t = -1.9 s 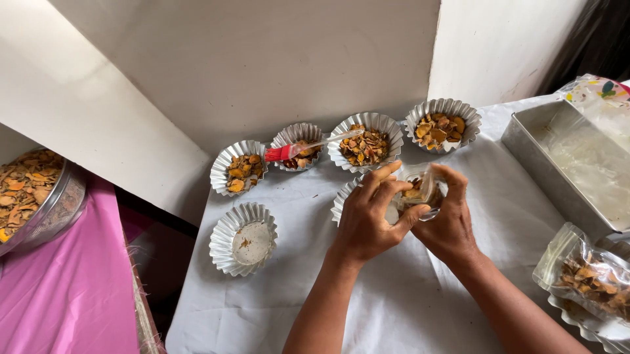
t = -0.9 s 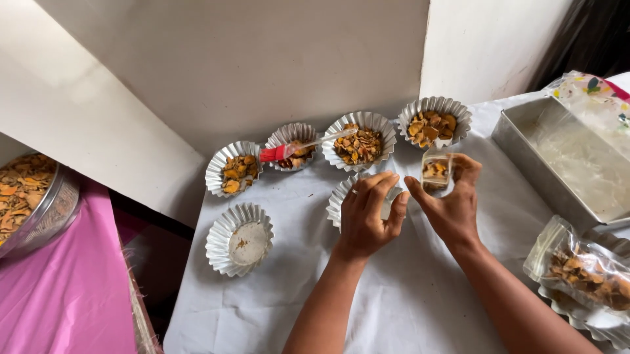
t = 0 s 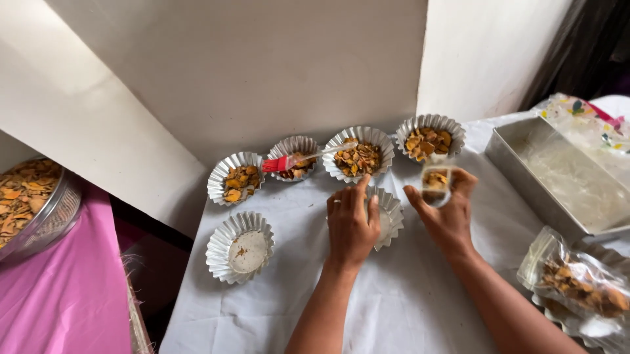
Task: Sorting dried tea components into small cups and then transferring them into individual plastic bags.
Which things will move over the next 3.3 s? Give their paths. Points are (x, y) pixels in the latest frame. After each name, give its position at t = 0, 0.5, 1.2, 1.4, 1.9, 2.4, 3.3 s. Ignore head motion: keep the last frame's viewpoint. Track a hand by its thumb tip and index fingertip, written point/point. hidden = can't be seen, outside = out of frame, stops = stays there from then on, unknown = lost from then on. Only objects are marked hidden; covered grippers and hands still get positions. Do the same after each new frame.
small clear zip bag of dried slices: (436, 182) (431, 183) (409, 207) (405, 214) (403, 227) (400, 231) (431, 202)
left hand: (373, 198)/(369, 176) (394, 204)/(381, 180) (392, 211)/(389, 189) (382, 203)/(392, 198) (396, 208)/(396, 210) (392, 205)/(387, 214) (341, 188)/(331, 186)
right hand: (403, 191)/(447, 175) (398, 194)/(440, 176) (387, 234)/(427, 188) (401, 223)/(416, 198) (410, 204)/(400, 206) (413, 204)/(417, 212) (457, 178)/(454, 195)

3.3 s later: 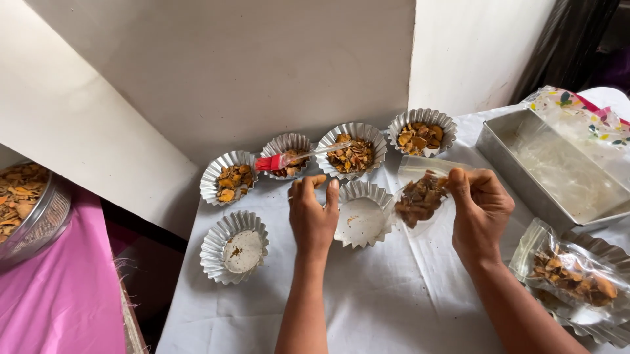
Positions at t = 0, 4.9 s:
small clear zip bag of dried slices: (423, 195) (537, 257)
left hand: (333, 183)/(323, 181) (294, 203)/(279, 183)

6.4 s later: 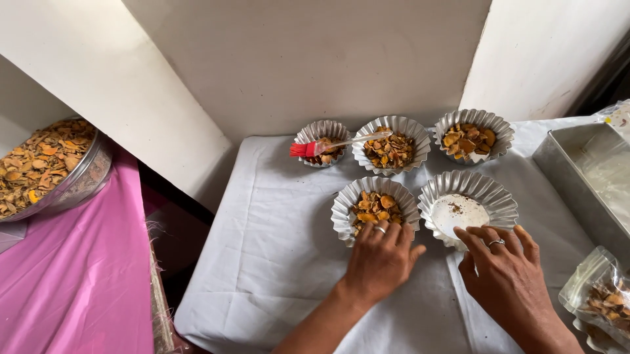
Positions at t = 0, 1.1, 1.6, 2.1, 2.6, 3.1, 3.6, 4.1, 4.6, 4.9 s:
red silicone brush with clear handle: (327, 146) (332, 141) (298, 170) (312, 174) (321, 170) (362, 193) (349, 194) (347, 190) (347, 189) (359, 205)
fluted metal cup with orange slices: (375, 210) (388, 211) stops
fluted metal cup with crumbs: (468, 208) (495, 204) stops
long dried orange slice: hidden hidden hidden hidden hidden (414, 211) (471, 191) (492, 218) stops
left hand: (421, 244)/(406, 224) (325, 146)/(327, 147) (306, 171)/(306, 174) (330, 179)/(317, 172) (338, 170)/(328, 168) (386, 192)/(372, 190) (377, 195)/(367, 190) (372, 189)/(360, 188) (373, 190)/(359, 189) (382, 198)/(365, 199)
right hand: (472, 254)/(458, 231) (482, 254)/(481, 223) (381, 262)/(388, 251) (395, 218)/(396, 215) (396, 219)/(394, 215) (399, 218)/(402, 210) (476, 199)/(472, 200) (407, 217)/(407, 203) (407, 213)/(410, 213) (402, 206)/(396, 205)

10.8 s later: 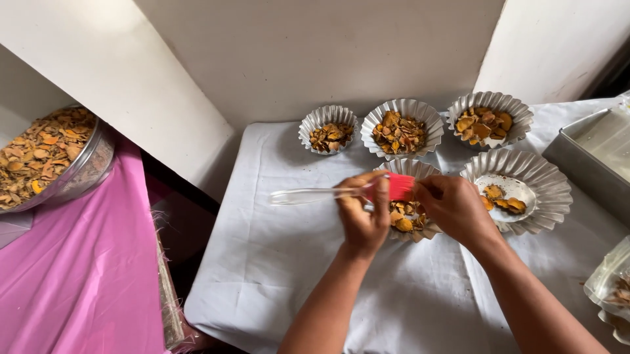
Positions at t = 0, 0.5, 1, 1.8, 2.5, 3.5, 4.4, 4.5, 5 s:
red silicone brush with clear handle: (356, 192) (362, 188) (351, 179) (344, 186) (346, 186) (348, 181) (363, 182) (351, 178) (353, 179)
left hand: (384, 181)/(367, 181) (388, 183)/(380, 176) (376, 177)/(367, 169) (371, 174)/(359, 175) (376, 178)/(362, 175) (374, 171)/(361, 172) (386, 178)/(369, 176) (376, 176)/(364, 173) (380, 175)/(363, 174)
right hand: (416, 188)/(413, 191) (452, 178)/(458, 191) (406, 196)/(418, 203) (508, 187)/(510, 189) (413, 195)/(412, 195) (395, 221)/(395, 217) (428, 191)/(426, 181) (459, 180)/(459, 174) (409, 221)/(408, 216)

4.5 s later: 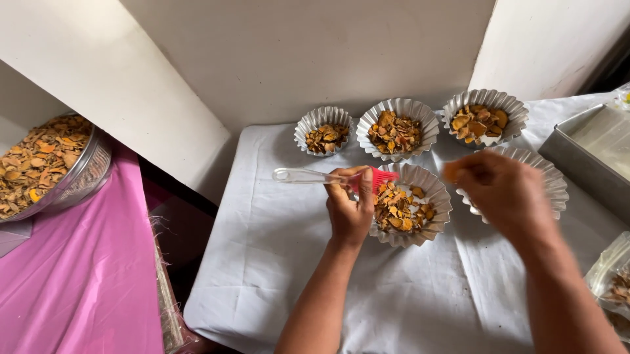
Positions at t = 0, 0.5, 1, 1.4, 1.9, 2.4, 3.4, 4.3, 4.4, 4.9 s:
red silicone brush with clear handle: (345, 179) (347, 180) (346, 182) (361, 195) (354, 180) (338, 174) (352, 180) (344, 180) (344, 179) (342, 189)
left hand: (369, 176)/(358, 173) (374, 175)/(357, 174) (376, 178)/(358, 177) (389, 185)/(372, 184) (376, 180)/(364, 174) (366, 168)/(351, 171) (380, 180)/(367, 176) (372, 173)/(356, 173) (372, 174)/(356, 174) (375, 179)/(359, 180)
right hand: (453, 179)/(453, 172) (405, 220)/(404, 215) (412, 200)/(408, 196) (422, 189)/(420, 184) (478, 180)/(475, 172) (404, 208)/(410, 209) (490, 171)/(491, 175) (405, 208)/(408, 205) (406, 202)/(406, 200) (415, 187)/(412, 192)

